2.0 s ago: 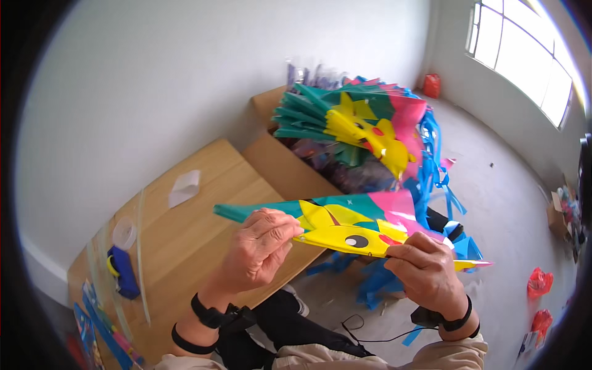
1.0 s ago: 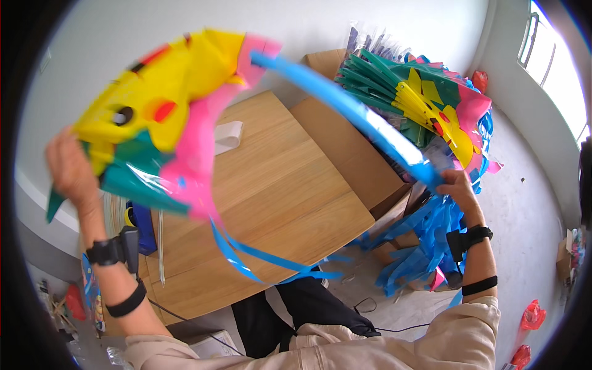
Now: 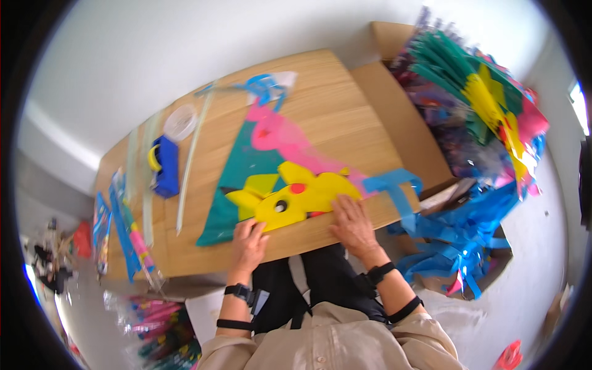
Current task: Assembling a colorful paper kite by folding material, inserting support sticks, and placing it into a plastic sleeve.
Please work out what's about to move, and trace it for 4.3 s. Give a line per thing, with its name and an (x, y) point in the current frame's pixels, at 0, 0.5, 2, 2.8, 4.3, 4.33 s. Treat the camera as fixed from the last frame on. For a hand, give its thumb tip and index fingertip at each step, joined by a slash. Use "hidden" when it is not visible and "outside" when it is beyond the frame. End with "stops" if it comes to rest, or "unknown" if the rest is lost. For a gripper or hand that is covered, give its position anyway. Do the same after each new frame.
Pikachu kite with blue tails: (278, 180) (276, 190) (303, 179) (301, 178) (291, 175) (291, 175)
left hand: (266, 237)/(264, 224) (239, 254)/(224, 235) (392, 186)/(386, 171) (394, 202)/(388, 191) (348, 198)/(343, 182) (347, 200)/(341, 187)
right hand: (333, 229)/(336, 203) (338, 230)/(341, 205) (338, 229)/(348, 202) stops

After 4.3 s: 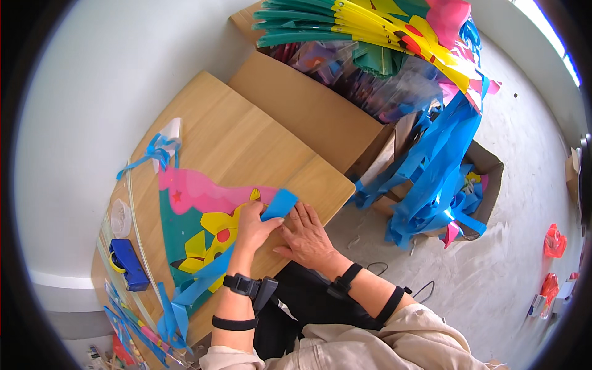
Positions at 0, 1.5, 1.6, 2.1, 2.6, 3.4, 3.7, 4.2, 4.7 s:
Pikachu kite with blue tails: (208, 227) (209, 236) (209, 235) (209, 239) (211, 239) (208, 238) (209, 238) (206, 238) (199, 240)
left hand: (275, 217)/(264, 207) (210, 281)/(206, 283) (209, 280)/(205, 284) (211, 287)/(204, 285) (218, 293)/(209, 294) (210, 284)/(203, 287) (209, 297)/(200, 292) (164, 290)/(161, 290) (213, 272)/(191, 258)
right hand: (277, 250)/(280, 220) (289, 223)/(286, 188) stops

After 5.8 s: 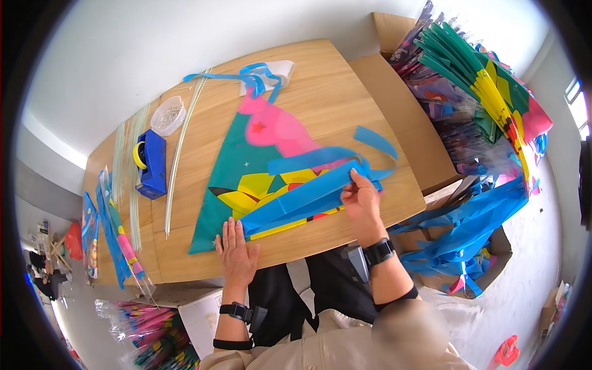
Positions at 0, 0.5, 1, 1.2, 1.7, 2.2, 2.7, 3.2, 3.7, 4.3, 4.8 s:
Pikachu kite with blue tails: (273, 180) (274, 179) (276, 178) (278, 178) (281, 176) (273, 179) (273, 181) (276, 179) (275, 172) (270, 173) (264, 172)
left hand: (256, 245)/(237, 222) (256, 245)/(235, 223) (345, 209)/(334, 181) (384, 191)/(372, 174) (315, 171)/(312, 158) (260, 220)/(260, 202) (259, 230)/(256, 217) (262, 236)/(262, 221) (244, 212)/(254, 204) (248, 209)/(253, 205) (174, 203)/(170, 201)
right hand: (352, 169)/(354, 175) (364, 191)/(371, 188) (362, 192)/(371, 182) (362, 191)/(371, 184) (363, 194)/(368, 190) (359, 192)/(360, 185) (364, 207)/(360, 193) (353, 205)/(344, 192) (352, 176)/(356, 174) (292, 228)/(285, 205) (288, 230)/(285, 206)

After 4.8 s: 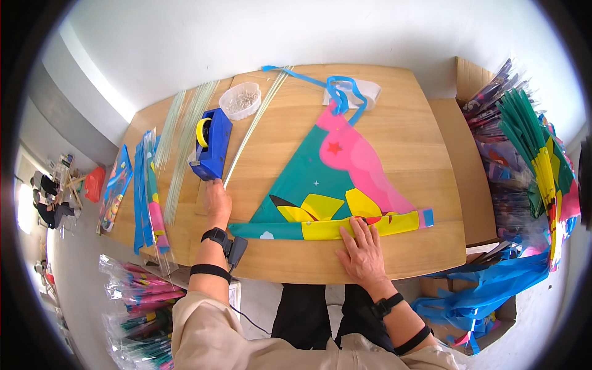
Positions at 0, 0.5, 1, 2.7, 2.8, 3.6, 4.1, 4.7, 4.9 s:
thin pale support stick: hidden (269, 163) (334, 227) (322, 230) (322, 230) (326, 229) (336, 226) stops
left hand: (223, 190)/(219, 186) (228, 211)/(231, 206) (247, 235)/(252, 231) (193, 158)/(191, 159) (192, 159)/(190, 160) (196, 170)/(195, 173) (290, 204)/(287, 203) (328, 227)/(325, 225) (329, 226)/(320, 222)

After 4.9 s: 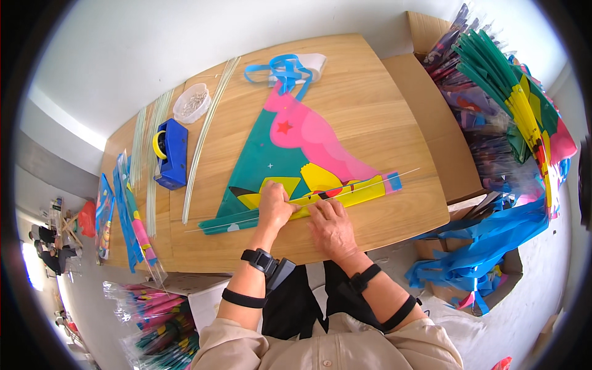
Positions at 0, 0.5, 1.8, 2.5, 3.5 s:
Pikachu kite with blue tails: (294, 173) (306, 185) (320, 206) (318, 201) (315, 202)
thin pale support stick: (307, 203) (317, 219) (323, 229) stops
left hand: (296, 206)/(285, 204) (251, 197)/(237, 186) (231, 231)/(241, 217) (230, 232)/(232, 227) (231, 232)/(232, 228)
right hand: (311, 225)/(312, 207) (323, 233)/(323, 230) (328, 238)/(328, 225) (359, 202)/(360, 189) (349, 191)/(348, 189)

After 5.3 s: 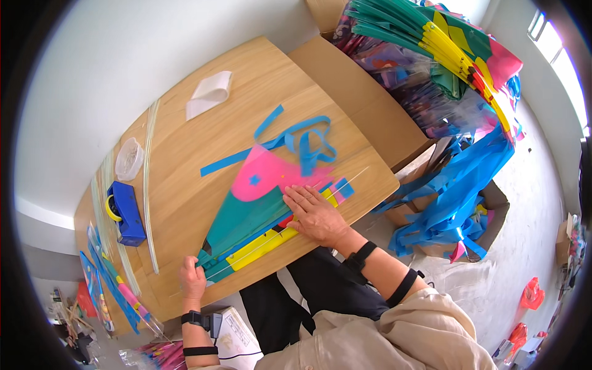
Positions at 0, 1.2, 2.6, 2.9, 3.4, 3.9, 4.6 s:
Pikachu kite with blue tails: (261, 215) (246, 207) (267, 211) (268, 216) (261, 215) stops
left hand: (196, 265)/(195, 261) (299, 138)/(293, 133) (287, 192)/(279, 196) (286, 192)/(279, 193) (228, 236)/(228, 234) (221, 244)/(215, 246) (211, 243)/(207, 253)
right hand: (290, 224)/(288, 196) (288, 225)/(284, 198) (287, 227)/(291, 193) (285, 223)/(301, 179) (287, 219)/(301, 179) (294, 215)/(301, 179) (236, 265)/(225, 242)

